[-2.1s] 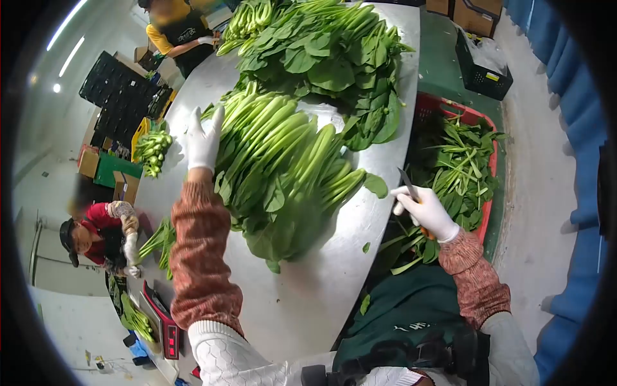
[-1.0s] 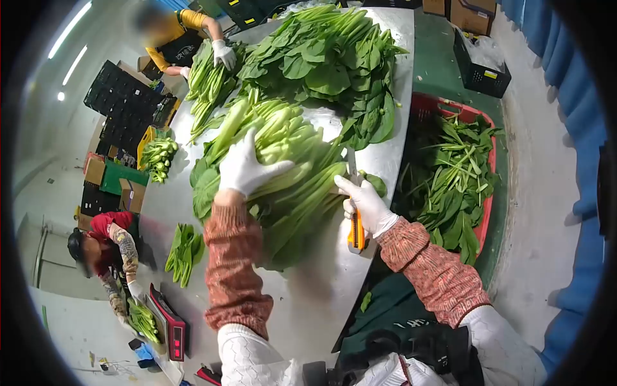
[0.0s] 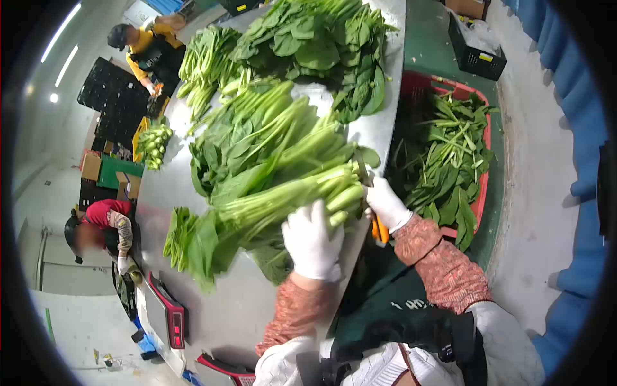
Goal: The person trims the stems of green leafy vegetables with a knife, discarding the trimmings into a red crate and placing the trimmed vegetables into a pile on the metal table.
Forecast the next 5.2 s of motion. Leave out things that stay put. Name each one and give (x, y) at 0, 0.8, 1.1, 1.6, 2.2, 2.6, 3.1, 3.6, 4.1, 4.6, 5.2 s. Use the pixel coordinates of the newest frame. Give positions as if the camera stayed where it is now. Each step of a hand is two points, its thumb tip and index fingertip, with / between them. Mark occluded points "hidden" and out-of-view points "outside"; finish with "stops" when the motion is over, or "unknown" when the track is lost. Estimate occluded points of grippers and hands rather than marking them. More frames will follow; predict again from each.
knife with orange handle: (372, 205) (376, 232) (377, 238) (374, 228) (395, 228) (472, 161) (486, 159) (442, 148) (445, 167) (393, 169) (385, 195)
large handful of leafy greens: (265, 212) (313, 243) stops
bunch of leafy greens: hidden (309, 267) (329, 273) (319, 268) (354, 237) (450, 191) (424, 191) (407, 226) (365, 223) (233, 301) (298, 260)
left hand: (337, 223)/(318, 195) (360, 270)/(355, 249) (345, 269)/(335, 255) (319, 271)/(313, 259) (366, 249)/(352, 220) (458, 198)/(449, 168) (383, 134)/(389, 126) (392, 168)/(404, 165) (293, 172)/(301, 159) (247, 293)/(237, 281) (343, 247)/(336, 227)
right hand: (353, 181)/(352, 179) (358, 228)/(359, 234) (357, 233)/(361, 238) (363, 231)/(360, 229) (398, 221)/(388, 201) (474, 171)/(475, 148) (474, 158)/(467, 160) (441, 155)/(444, 149) (437, 170)/(439, 155) (384, 183)/(382, 181) (358, 219)/(358, 216)

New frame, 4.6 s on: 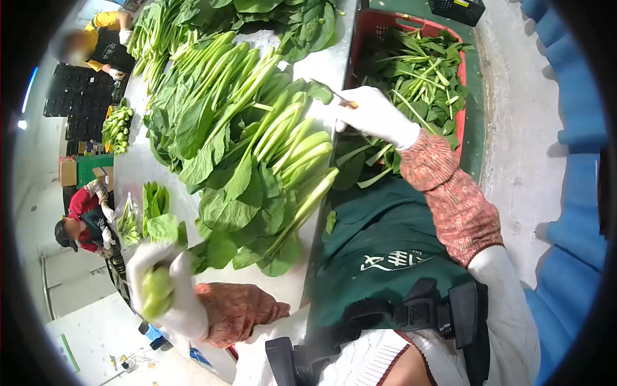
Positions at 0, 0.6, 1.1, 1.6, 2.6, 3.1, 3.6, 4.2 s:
knife with orange handle: (342, 99) (319, 122) (333, 151) (366, 83) (353, 135) (335, 81) (377, 66) (367, 96)
bunch of leafy greens: (164, 265) (231, 211) (222, 200) (214, 166) (179, 239) (114, 272) (175, 120) (286, 104)
left hand: (177, 254)/(165, 242) (283, 191)/(264, 167) (295, 188)/(272, 150) (214, 160)/(176, 121) (101, 258)/(93, 222) (120, 241)/(108, 232) (256, 124)/(245, 65) (316, 117)/(303, 73)
right hand: (333, 116)/(332, 114) (286, 154)/(291, 152) (333, 134)/(318, 117) (339, 87)/(329, 82) (353, 140)/(346, 119) (283, 107)/(293, 116) (330, 50)/(326, 92) (387, 69)/(388, 24)

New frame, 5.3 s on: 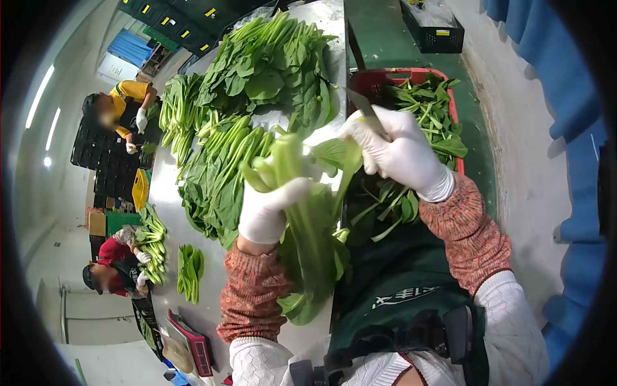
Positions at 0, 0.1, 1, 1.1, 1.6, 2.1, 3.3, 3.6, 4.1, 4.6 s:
knife with orange handle: (372, 119) (412, 120) (437, 181) (437, 182) (394, 181) (367, 230) (395, 195) (373, 190) (323, 190) (346, 190)
bunch of leafy greens: (304, 212) (290, 213) (212, 277) (213, 279) (195, 269) stops
bunch of leafy greens: hidden hidden (317, 285) (317, 285) (317, 285) (318, 279) (294, 274) (232, 306) (210, 308) (287, 261)
left hand: (302, 183)/(301, 157) (257, 174)/(265, 151) (196, 303)/(196, 297) (200, 307)/(201, 300) (198, 291)/(204, 295) (239, 303)/(228, 293) (293, 274)/(281, 257) (170, 321)/(163, 308) (219, 281)/(207, 277) (308, 241)/(295, 226)
right hand: (354, 123)/(349, 134) (385, 100)/(379, 106) (420, 155)/(421, 145) (425, 160)/(425, 150) (387, 186)/(386, 176) (346, 219)/(343, 222) (378, 178)/(372, 182) (357, 184)/(352, 184) (315, 200)/(316, 195) (318, 209)/(318, 212)

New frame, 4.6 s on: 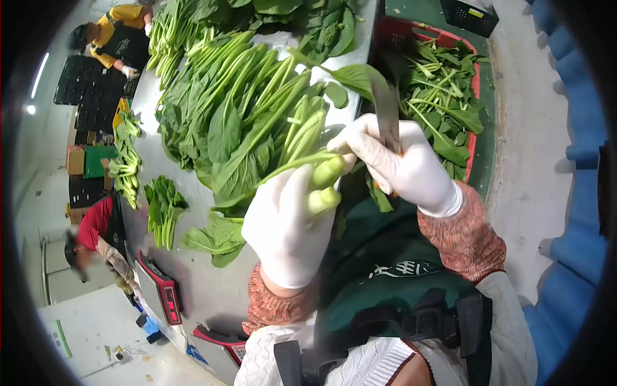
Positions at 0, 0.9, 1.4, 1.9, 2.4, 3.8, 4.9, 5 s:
knife with orange handle: (389, 130) (367, 108) (341, 110) (343, 161) (441, 125) (407, 162) (346, 135) (356, 148)
bunch of leafy greens: (275, 207) (230, 226) (262, 208) (277, 184) (214, 230) (181, 210) (181, 217) (181, 217)
left hand: (318, 189)/(306, 167) (137, 251)/(142, 231) (270, 193)/(246, 180) (313, 177)/(305, 149) (108, 229)/(113, 192) (163, 240)/(182, 240) (283, 113)/(286, 97) (311, 102)/(325, 94)
right hand: (345, 148)/(341, 151) (355, 115)/(351, 111) (311, 128)/(317, 127) (355, 150)/(341, 121) (428, 98)/(418, 97) (384, 122)/(380, 121) (325, 139)/(334, 139) (332, 152)/(339, 151)

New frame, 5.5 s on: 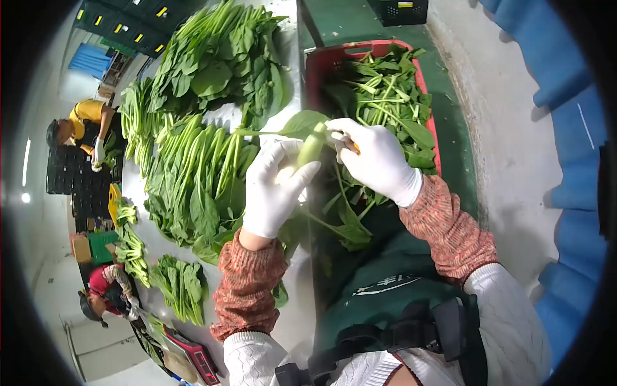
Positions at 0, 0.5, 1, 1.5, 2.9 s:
knife with orange handle: (347, 143) (355, 125) (307, 155) (260, 186) (411, 67)
bunch of leafy greens: (307, 164) (204, 215) (179, 268) (245, 217) (310, 119)
left hand: (311, 166)/(302, 152) (123, 232)/(126, 218) (181, 250)/(177, 245) (248, 220)/(234, 207) (325, 110)/(330, 87)
right hand: (340, 142)/(332, 128) (340, 133)/(336, 135) (266, 169)/(274, 167) (244, 202)/(243, 197) (370, 69)/(360, 56)

